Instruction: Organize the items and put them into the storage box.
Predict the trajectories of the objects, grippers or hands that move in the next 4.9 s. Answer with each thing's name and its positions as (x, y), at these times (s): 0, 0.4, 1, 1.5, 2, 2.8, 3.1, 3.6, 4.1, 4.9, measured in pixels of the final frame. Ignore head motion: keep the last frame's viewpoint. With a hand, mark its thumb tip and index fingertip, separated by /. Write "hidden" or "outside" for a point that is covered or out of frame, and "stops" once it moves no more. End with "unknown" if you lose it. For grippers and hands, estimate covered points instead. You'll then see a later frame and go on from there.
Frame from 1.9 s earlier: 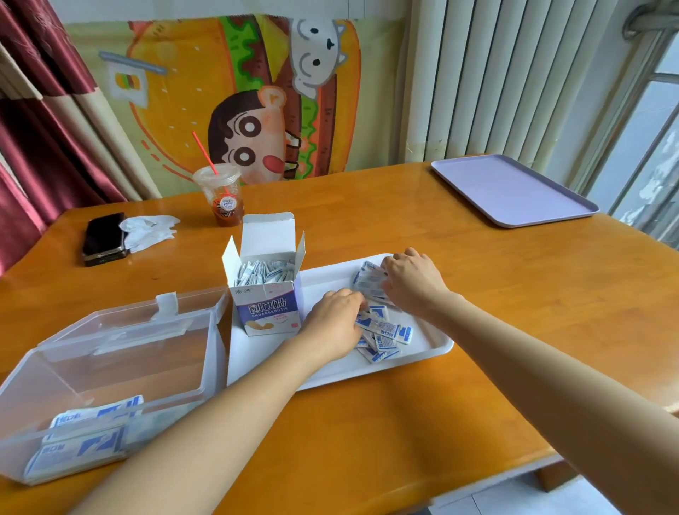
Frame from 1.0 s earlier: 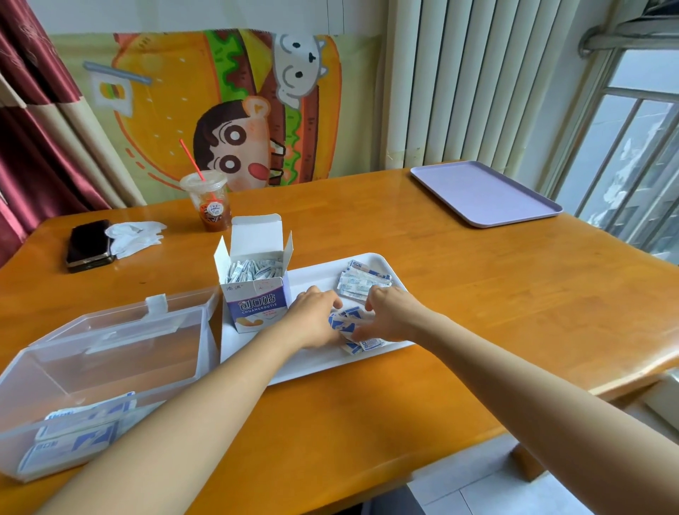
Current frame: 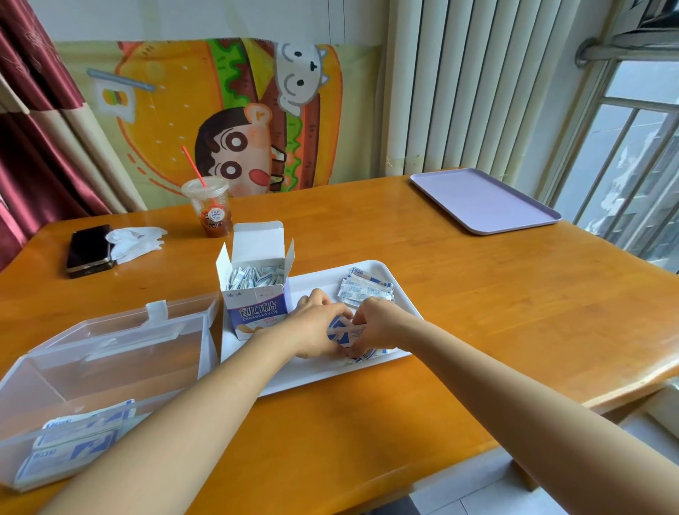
left hand: (347, 344)/(355, 314) (341, 342)/(356, 307) (338, 328)/(332, 308) (331, 331)/(327, 319) (343, 334)/(329, 325) (318, 317)/(332, 313) (322, 330)/(321, 328) (322, 331)/(321, 328) (326, 339)/(321, 326) (330, 338)/(325, 330)
right hand: (348, 354)/(354, 330) (348, 355)/(353, 328) (342, 330)/(344, 311) (355, 333)/(349, 319) (357, 336)/(354, 325) (350, 332)/(351, 327) (356, 335)/(357, 328) (353, 336)/(353, 327) (355, 337)/(351, 322) (362, 336)/(356, 326)

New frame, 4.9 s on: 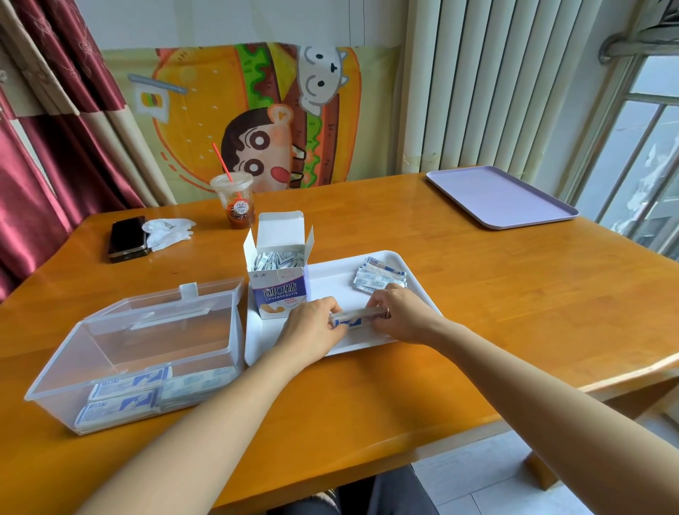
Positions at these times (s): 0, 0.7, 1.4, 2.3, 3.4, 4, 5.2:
stack of blue and white bandages: (356, 316) (325, 291) (135, 318) (125, 365) hidden (141, 363) (141, 363)
small bunch of pale bandages: (376, 279) (376, 279) (376, 279) (376, 279) hidden (367, 284) (375, 296)
left hand: (346, 319)/(341, 312) (302, 283)/(305, 293) (124, 313)/(127, 310) (79, 343)/(73, 323) (209, 270)/(220, 263) (345, 299)/(347, 287) (343, 277)/(361, 284)
right hand: (376, 319)/(370, 310) (338, 289)/(336, 291) (165, 297)/(165, 292) (149, 356)/(167, 340) (233, 270)/(230, 283) (377, 291)/(379, 273) (390, 304)/(388, 292)

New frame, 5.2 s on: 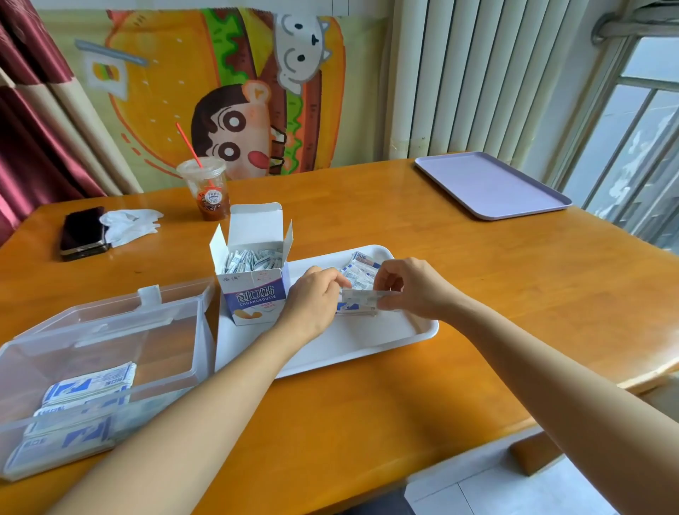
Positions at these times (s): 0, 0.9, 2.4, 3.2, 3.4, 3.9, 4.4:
small bunch of pale bandages: (363, 298) (344, 316) (144, 361) (163, 387) (165, 394) stops
small bunch of blue and white bandages: (353, 307) (353, 307) (353, 307) (353, 307) (353, 307) (346, 305) (360, 294)
left hand: (327, 278)/(347, 284) (339, 314)/(336, 313) (139, 349)/(151, 352) (187, 361)/(187, 371) (176, 319)/(169, 343) (327, 306)/(339, 292) (338, 297)/(343, 294)
right hand: (380, 306)/(377, 294) (358, 328)/(353, 304) (172, 339)/(173, 339) (178, 342)/(176, 340) (197, 321)/(195, 319) (357, 307)/(356, 291) (361, 298)/(362, 296)

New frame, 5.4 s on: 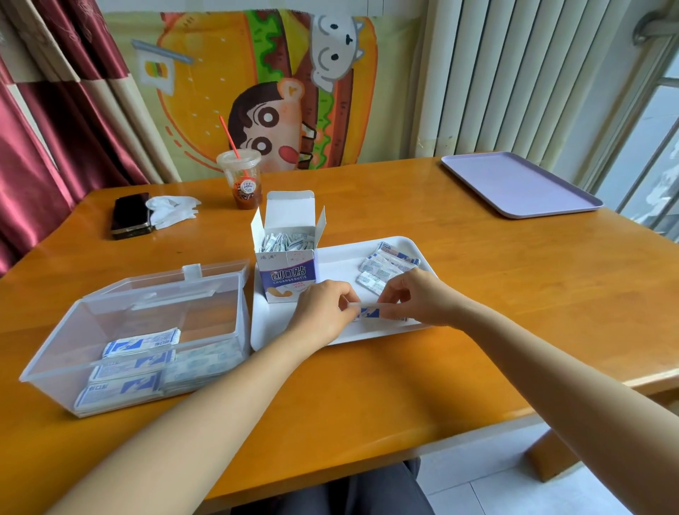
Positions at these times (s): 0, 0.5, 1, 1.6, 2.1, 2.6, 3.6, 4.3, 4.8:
small bunch of blue and white bandages: (377, 311) (369, 298) (186, 278) (137, 336) (145, 343) stops
small bunch of pale bandages: (380, 274) (380, 274) (380, 274) (380, 274) (380, 274) (380, 274) (372, 277) (370, 285) (368, 293)
left hand: (358, 304)/(359, 305) (351, 288)/(349, 289) (164, 269)/(167, 288) (84, 311)/(73, 307) (80, 314)/(68, 305) (79, 307)/(70, 300) (348, 290)/(349, 265) (356, 288)/(360, 282) (345, 280)/(357, 285)
right hand: (379, 312)/(381, 310) (376, 299)/(376, 298) (211, 272)/(214, 265) (150, 324)/(166, 315) (160, 328)/(172, 321) (156, 313)/(164, 312) (385, 291)/(381, 280) (396, 283)/(388, 272) (393, 287)/(385, 280)

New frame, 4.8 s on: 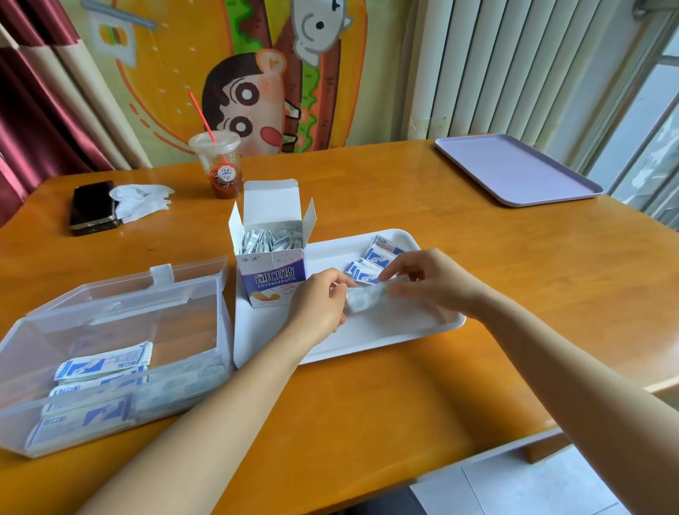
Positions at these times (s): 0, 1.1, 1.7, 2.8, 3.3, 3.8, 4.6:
small bunch of pale bandages: (365, 296) (362, 303) (251, 275) (184, 365) (183, 378) stops
bunch of blue and white bandages: (375, 262) (375, 262) (375, 262) (375, 262) (375, 262) (374, 263) (368, 292)
left hand: (339, 281)/(352, 286) (349, 300)/(353, 296) (244, 266)/(253, 272) (194, 344)/(202, 348) (211, 289)/(205, 310) (350, 290)/(356, 277) (353, 296)/(352, 257)
right hand: (392, 289)/(383, 281) (377, 308)/(377, 302) (268, 273)/(273, 273) (201, 326)/(201, 330) (232, 299)/(229, 302) (375, 281)/(390, 243) (367, 301)/(362, 288)

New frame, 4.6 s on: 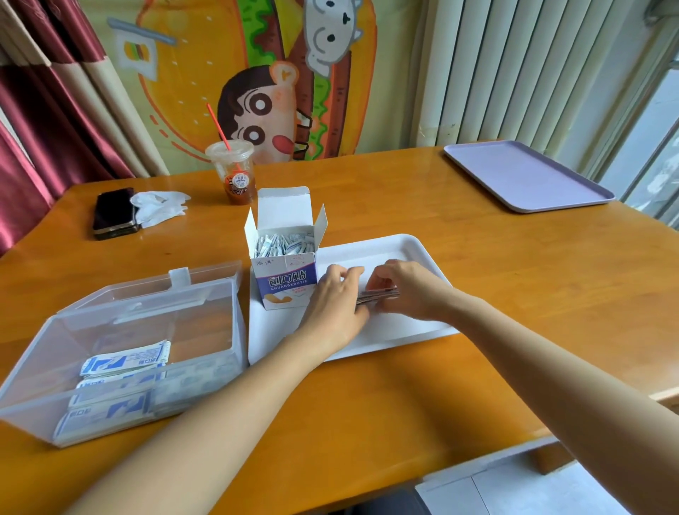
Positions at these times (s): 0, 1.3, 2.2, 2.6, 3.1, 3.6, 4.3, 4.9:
open purple and white bandage carton: (285, 270) (285, 270) (285, 270) (285, 270) (285, 270) (285, 270) (297, 265) (358, 267)
bunch of blue and white bandages: (377, 295) (387, 275) (94, 316) (121, 356) (126, 360) (111, 362) stops
left hand: (362, 299)/(361, 261) (356, 276)/(357, 277) (43, 292)/(47, 321) (43, 345)/(44, 341) (43, 345)/(46, 328) (45, 347)/(44, 326) (258, 255)/(239, 217) (356, 286)/(336, 245)
right hand: (376, 304)/(370, 292) (385, 276)/(377, 282) (131, 309)/(139, 302) (152, 348)/(167, 341) (142, 337)/(176, 336) (129, 337)/(159, 329) (313, 258)/(313, 250) (378, 243)/(372, 266)

